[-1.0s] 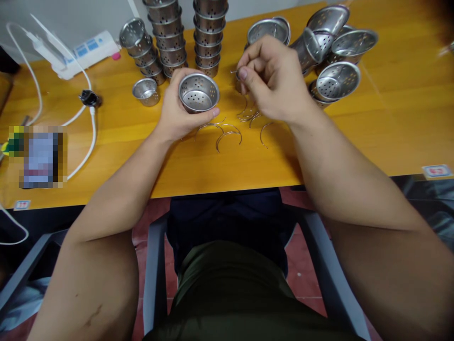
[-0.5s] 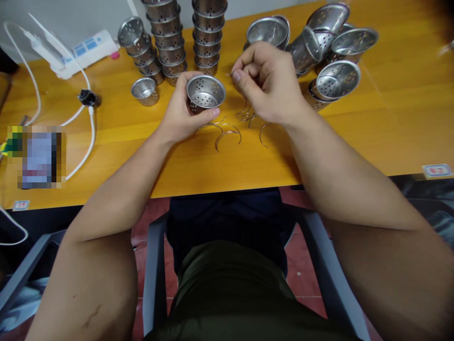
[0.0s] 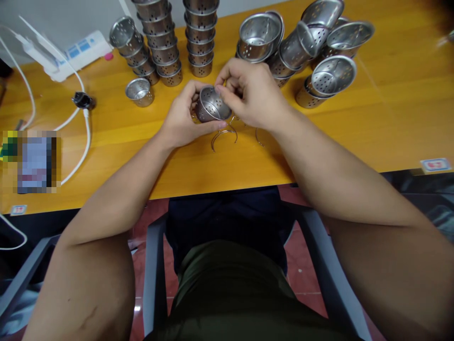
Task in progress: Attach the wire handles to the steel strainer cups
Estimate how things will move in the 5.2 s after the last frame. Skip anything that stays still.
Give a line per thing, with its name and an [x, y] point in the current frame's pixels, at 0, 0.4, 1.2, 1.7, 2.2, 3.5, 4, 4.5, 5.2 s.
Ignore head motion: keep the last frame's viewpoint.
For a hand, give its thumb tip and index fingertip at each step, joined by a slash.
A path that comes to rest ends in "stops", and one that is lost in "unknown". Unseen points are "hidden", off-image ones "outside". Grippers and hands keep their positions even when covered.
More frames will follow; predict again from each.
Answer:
perforated steel strainer cup: [212, 104] [213, 105] [204, 101] [204, 101] [195, 95] hidden [363, 22] stops
perforated steel strainer cup: [140, 92] [140, 92] [140, 92] [140, 92] [140, 92] [140, 92] [140, 92] [138, 90] [191, 94]
curved wire handle: [219, 99] [214, 102] [205, 104] [205, 105] [199, 100] hidden hidden hidden hidden
left hand: [224, 126]/[209, 98] [228, 131]/[213, 94] [222, 120]/[208, 93] [222, 119]/[209, 94] [219, 110]/[205, 80] [209, 111]/[203, 86] [180, 86]/[175, 67] [182, 104]/[155, 72] [203, 114]/[195, 74]
right hand: [205, 98]/[219, 94] [201, 97]/[215, 89] [201, 106]/[218, 101] [202, 107]/[220, 105] [214, 114]/[206, 109] unknown

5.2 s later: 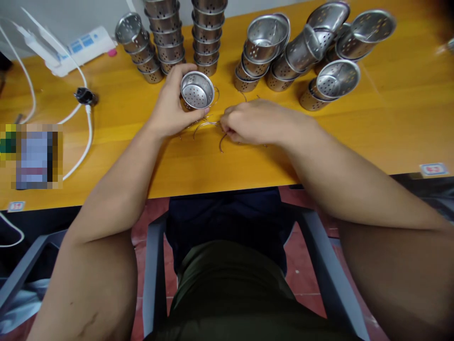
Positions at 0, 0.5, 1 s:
left hand: [207, 113]/[200, 73] [213, 114]/[197, 67] [213, 107]/[195, 61]

